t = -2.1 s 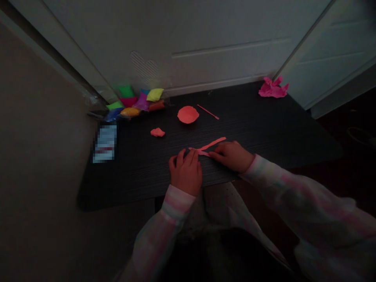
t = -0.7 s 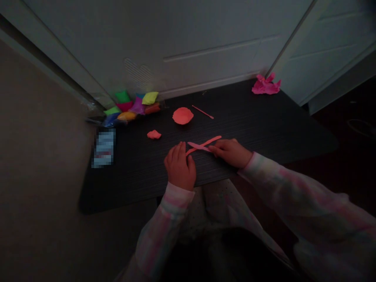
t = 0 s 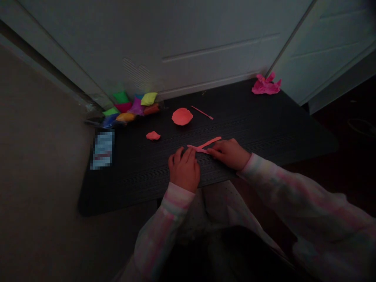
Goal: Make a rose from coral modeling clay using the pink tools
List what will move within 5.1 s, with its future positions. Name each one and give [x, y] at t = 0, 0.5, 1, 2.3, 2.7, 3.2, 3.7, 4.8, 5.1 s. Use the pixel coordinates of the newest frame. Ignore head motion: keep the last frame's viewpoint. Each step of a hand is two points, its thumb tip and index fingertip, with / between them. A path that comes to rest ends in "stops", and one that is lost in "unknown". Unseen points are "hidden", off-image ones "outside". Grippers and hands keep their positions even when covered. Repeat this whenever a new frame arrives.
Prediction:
pink plastic clay knife: [203, 150] [206, 149] [207, 149] [218, 143] [216, 144] [221, 144] [224, 142] [230, 142] [234, 140]
long coral clay strip: [202, 146] [202, 145] [201, 146] [201, 144] [194, 147] [194, 147] [192, 148] [195, 148] [195, 148]
left hand: [195, 160]/[196, 149] [194, 161]/[193, 151] [203, 156]/[204, 147] [207, 154]/[204, 139] [214, 153]/[213, 143] [216, 152]/[215, 142] [217, 152]/[216, 141] [225, 152]/[225, 140] [224, 151]/[223, 139]
right hand: [207, 150]/[215, 158] [210, 150]/[218, 157] [209, 150]/[218, 157] [219, 145]/[221, 153] [216, 147]/[221, 153] [222, 145]/[224, 150] [225, 144]/[226, 151] [229, 145]/[231, 152] [232, 143]/[234, 151]

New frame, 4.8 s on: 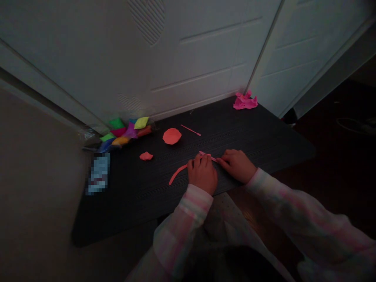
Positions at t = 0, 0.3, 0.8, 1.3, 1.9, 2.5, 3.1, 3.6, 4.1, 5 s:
pink plastic clay knife: [214, 159] [216, 157] [218, 159] [219, 153] [214, 146] stops
long coral clay strip: [186, 166] [185, 166] [188, 165] [187, 166] [191, 163] [186, 169] [186, 174] [184, 167] [172, 127] [174, 121]
left hand: [213, 168]/[213, 156] [213, 167]/[210, 156] [217, 167]/[215, 156] [216, 167]/[215, 157] [172, 179]/[171, 174] [171, 178]/[174, 175] [168, 184]/[170, 179] [166, 179]/[166, 174] [144, 140]/[142, 137] [167, 143]/[165, 136]
right hand: [217, 161]/[222, 166] [219, 159]/[223, 165] [221, 160]/[225, 165] [224, 155]/[227, 163] [212, 155]/[211, 149] [201, 163]/[198, 163] [204, 165]/[200, 164] [205, 163]/[202, 160] [194, 122]/[194, 115] [176, 98]/[169, 88]

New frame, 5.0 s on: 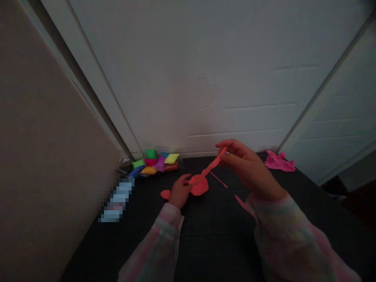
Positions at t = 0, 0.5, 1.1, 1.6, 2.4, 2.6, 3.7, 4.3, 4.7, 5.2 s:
long coral clay strip: [209, 168] [205, 179] [207, 173] [208, 165] [209, 169] [208, 172] [200, 177] [196, 185] [197, 189] [198, 191]
left hand: [192, 185]/[191, 175] [194, 192]/[198, 186] [192, 184]/[197, 186] [188, 181]/[189, 173] [197, 189]/[196, 187] [200, 193]/[198, 192] [197, 195]/[196, 184] [191, 187]/[195, 180] [191, 191]/[197, 189] [193, 190]/[196, 189]
right hand: [222, 157]/[218, 147] [209, 167]/[202, 161] [216, 159]/[211, 155] [215, 157]/[210, 148] [218, 157]/[213, 148] [213, 161]/[208, 153] [204, 172]/[196, 165] [200, 187]/[192, 185] [201, 190]/[196, 188] [202, 189]/[200, 189]

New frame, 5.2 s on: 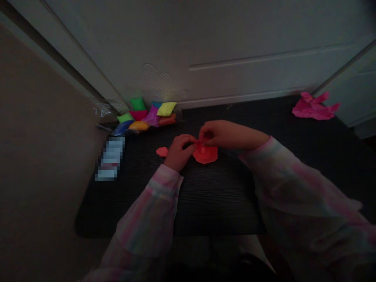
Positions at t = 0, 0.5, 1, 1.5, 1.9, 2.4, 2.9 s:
left hand: [194, 146]/[198, 145] [198, 147]/[198, 147] [195, 145]/[198, 148] [196, 147]/[200, 147] [194, 147]/[200, 145] [201, 149]/[198, 138] [199, 151]/[198, 138]

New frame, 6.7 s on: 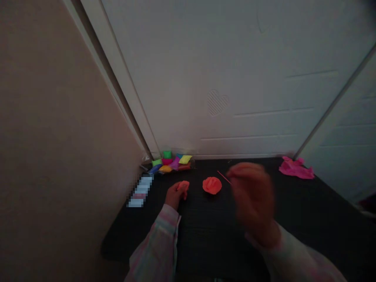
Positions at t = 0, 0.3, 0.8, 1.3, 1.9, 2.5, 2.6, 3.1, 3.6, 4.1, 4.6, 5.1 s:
coral clay bowl shape: [212, 186] [212, 186] [212, 186] [212, 186] [212, 186] [212, 186] [212, 186] [212, 186] [212, 186] [212, 186] [212, 186] [207, 178]
small coral clay lump: [183, 187] [193, 203] [198, 201] [195, 199] [196, 198] [190, 192] [182, 185] hidden hidden hidden [179, 189] [179, 189]
small coral clay petal piece: hidden hidden hidden hidden [205, 197] [206, 202] [203, 209] [212, 206] [232, 208] [228, 189] [224, 185] [226, 182]
left hand: [188, 185]/[188, 185] [199, 198]/[200, 199] [201, 197]/[200, 196] [197, 195]/[194, 193] [197, 196]/[193, 193] [195, 192]/[192, 190] [188, 186]/[186, 184] [180, 181]/[181, 191] [186, 186]/[188, 178] [192, 188]/[192, 179] [202, 184]/[198, 176] [201, 181]/[198, 175]
right hand: [219, 187]/[211, 175] [198, 198]/[193, 191] [199, 203]/[199, 198] [199, 209]/[202, 206] [205, 200]/[204, 195] [199, 208]/[201, 209] [198, 216]/[199, 217] [208, 196]/[211, 208] [232, 207]/[234, 198] [230, 181]/[231, 184] [224, 185]/[225, 181] [227, 182]/[227, 180]

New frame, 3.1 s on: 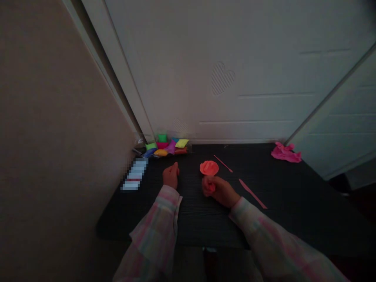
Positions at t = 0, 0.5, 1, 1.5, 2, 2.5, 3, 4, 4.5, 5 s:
coral clay bowl shape: [209, 168] [209, 168] [209, 168] [209, 168] [204, 162] [203, 159] stops
small coral clay petal piece: [211, 187] [230, 188] [226, 171] [221, 167] [223, 165] [219, 167] [217, 171] [212, 169] [216, 169] [215, 171]
left hand: [177, 164]/[178, 174] [182, 169]/[184, 162] [189, 171]/[189, 162] [199, 167]/[195, 160] [198, 164]/[195, 158] [196, 161]/[193, 155] [195, 160]/[186, 152] [215, 171]/[216, 171] [213, 167]/[211, 175] [216, 170]/[216, 171]
right hand: [207, 178]/[210, 189] [230, 187]/[231, 179] [229, 164]/[229, 167] [221, 168]/[222, 164] [225, 164]/[224, 163] [218, 169]/[221, 164] [216, 170]/[219, 175] [216, 173]/[212, 169] [221, 167]/[221, 172] [217, 172]/[216, 169]

